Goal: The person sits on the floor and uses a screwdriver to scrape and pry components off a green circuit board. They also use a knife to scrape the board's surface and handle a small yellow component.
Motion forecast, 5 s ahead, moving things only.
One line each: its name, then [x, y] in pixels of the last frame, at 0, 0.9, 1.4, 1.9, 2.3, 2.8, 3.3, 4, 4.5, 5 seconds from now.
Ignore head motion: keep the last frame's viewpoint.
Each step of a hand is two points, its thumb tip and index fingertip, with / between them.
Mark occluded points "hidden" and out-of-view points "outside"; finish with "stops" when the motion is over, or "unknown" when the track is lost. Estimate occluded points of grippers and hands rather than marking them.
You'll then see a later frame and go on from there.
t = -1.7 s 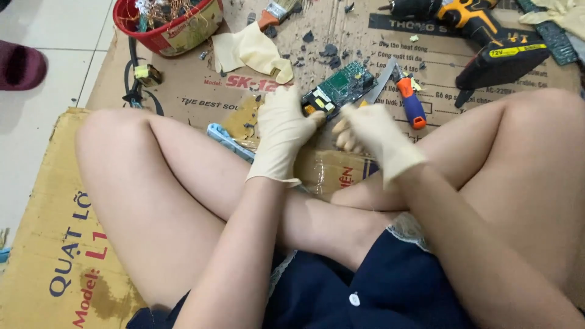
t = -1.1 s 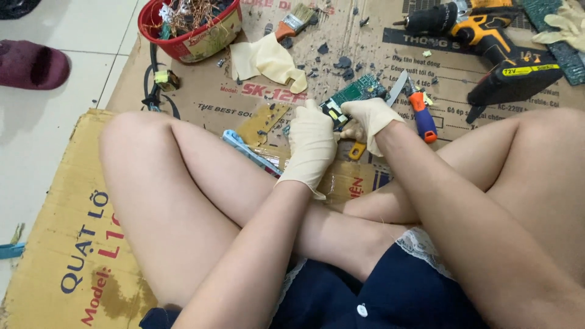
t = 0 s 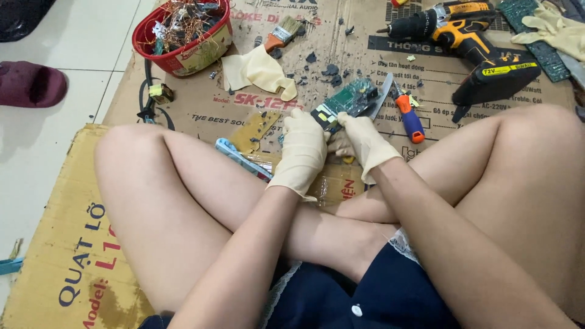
green circuit board: [340, 107] [344, 96] [334, 95] [340, 85] [357, 92] [347, 86] [340, 82] [300, 90] [330, 92] [333, 107]
orange and blue screwdriver: [408, 112] [408, 112] [408, 112] [408, 112] [408, 112] [408, 112] [408, 112] [411, 113] [413, 114] [423, 109]
left hand: [328, 133]/[306, 118] [314, 89]/[313, 111] [309, 92]/[319, 96] [303, 79]/[308, 101] [319, 84]/[316, 101] [308, 75]/[313, 106] [297, 81]/[306, 107] [273, 89]/[286, 109] [298, 83]/[297, 103] [310, 84]/[293, 86]
right hand: [340, 112]/[335, 125] [335, 119]/[337, 135] [325, 129]/[321, 133] [341, 123]/[339, 138] [342, 120]/[342, 134] [342, 127]/[337, 140] [337, 130]/[338, 148] outside/[249, 14] [415, 102]/[409, 108] [414, 126]/[434, 113]

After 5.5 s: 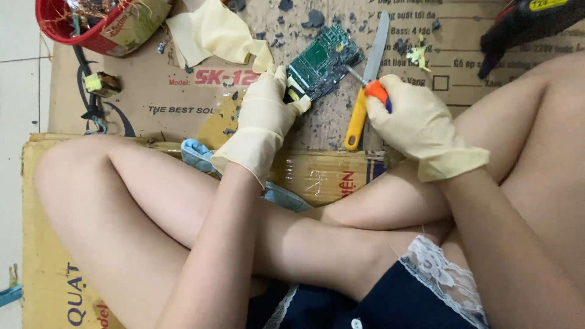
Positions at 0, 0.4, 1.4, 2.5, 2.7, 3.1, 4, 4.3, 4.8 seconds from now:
green circuit board: [318, 69] [319, 70] [317, 66] [320, 66] [319, 68] [318, 68] [321, 83] stops
orange and blue screwdriver: [378, 93] [364, 107] [347, 110] [358, 104] [353, 107] [353, 111] [364, 104] [358, 109] [357, 104]
knife with yellow handle: [367, 83] [367, 83] [367, 83] [367, 83] [367, 83] [367, 83] [387, 89] [381, 91] [375, 93]
left hand: [309, 104]/[284, 72] [307, 108]/[281, 69] [308, 105]/[282, 73] [308, 104]/[282, 70] [307, 104]/[282, 72] [306, 105]/[282, 71] [277, 105]/[286, 76] [280, 110]/[288, 63] [292, 77]/[279, 80]
right hand: [370, 99]/[380, 94] [356, 110]/[358, 99] [341, 106]/[337, 111] [350, 104]/[354, 103] [347, 106]/[348, 108] [346, 110]/[348, 110] [362, 104]/[362, 103] [349, 107]/[354, 110] [351, 102]/[359, 106]

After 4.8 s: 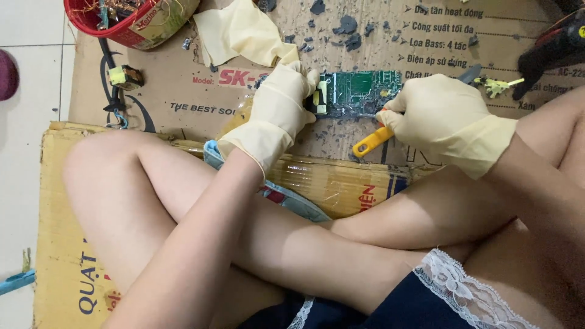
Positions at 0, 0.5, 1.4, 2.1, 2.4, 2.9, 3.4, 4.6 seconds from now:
orange and blue screwdriver: [387, 118] [385, 122] [383, 131] [362, 135] [378, 135] [370, 134] [380, 132] [367, 135]
right hand: [383, 118]/[389, 122] [374, 123]/[387, 128] [372, 132]/[375, 122] [356, 130]/[355, 131] [371, 136]/[373, 132] [361, 134]/[368, 127] [374, 133]/[377, 128] [362, 127]/[361, 127]

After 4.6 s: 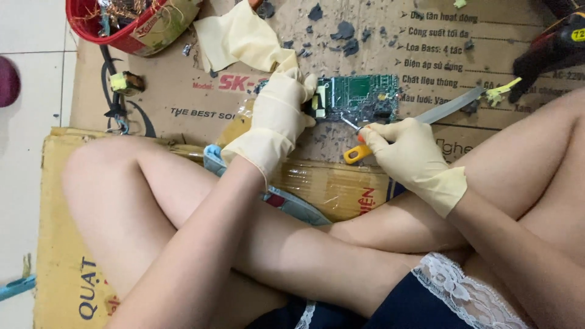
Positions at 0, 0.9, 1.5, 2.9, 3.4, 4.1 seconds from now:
orange and blue screwdriver: [367, 137] [368, 138] [369, 143] [360, 145] [357, 148] [388, 111]
left hand: [321, 87]/[307, 88] [319, 101]/[311, 89] [320, 97]/[311, 90] [310, 121]/[320, 81] [319, 104]/[314, 84] [321, 99]/[309, 81]
right hand: [362, 129]/[361, 128] [363, 130]/[363, 135] [369, 123]/[362, 144] [356, 135]/[358, 134] [361, 134]/[351, 155] [396, 91]/[383, 124]

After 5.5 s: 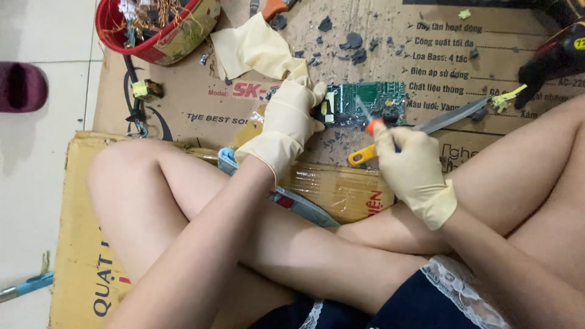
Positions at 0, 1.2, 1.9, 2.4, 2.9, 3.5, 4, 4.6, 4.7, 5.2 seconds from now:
orange and blue screwdriver: [378, 130] [363, 148] [360, 151] [346, 152] [348, 156] [362, 153] [348, 151] [359, 153] [356, 153] [344, 146]
left hand: [326, 104]/[314, 101] [327, 97]/[317, 103] [327, 104]/[315, 102] [322, 120]/[316, 96] [325, 108]/[315, 96] [325, 111]/[312, 100] [326, 114]/[316, 100] [322, 121]/[318, 93] [320, 123]/[317, 94] [319, 119]/[315, 86]
right hand: [376, 127]/[378, 144] [357, 144]/[364, 153] [354, 147]/[358, 158] [347, 145]/[345, 173] [354, 144]/[347, 170] [355, 148]/[365, 158] [339, 151]/[357, 161] [350, 149]/[366, 166] [348, 148]/[361, 165] [350, 133]/[340, 162]

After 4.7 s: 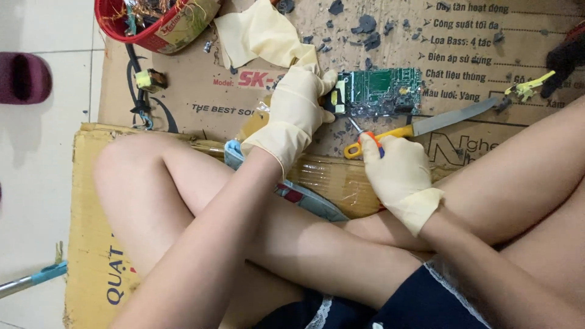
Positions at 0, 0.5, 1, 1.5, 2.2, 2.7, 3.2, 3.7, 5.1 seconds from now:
green circuit board: [367, 91] [368, 76] [368, 69] [371, 69] [372, 70] [369, 70] [370, 69] [364, 66] [365, 83]
orange and blue screwdriver: [370, 142] [357, 134] [358, 129] [395, 104] [376, 106] [378, 115] [375, 123] [372, 96] [412, 134]
left hand: [332, 110]/[329, 78] [332, 106]/[327, 70] [334, 106]/[324, 68] [340, 96]/[323, 70] [341, 94]/[322, 67] [340, 89]/[322, 69] [340, 96]/[324, 71] [333, 106]/[327, 63] [332, 121]/[323, 76]
right hand: [362, 136]/[375, 155] [364, 120]/[353, 151] [358, 119]/[352, 149] [384, 100]/[397, 116] [369, 100]/[379, 117] [373, 111]/[383, 131] [363, 125]/[387, 138] [367, 99]/[388, 109] [395, 134]/[400, 141]

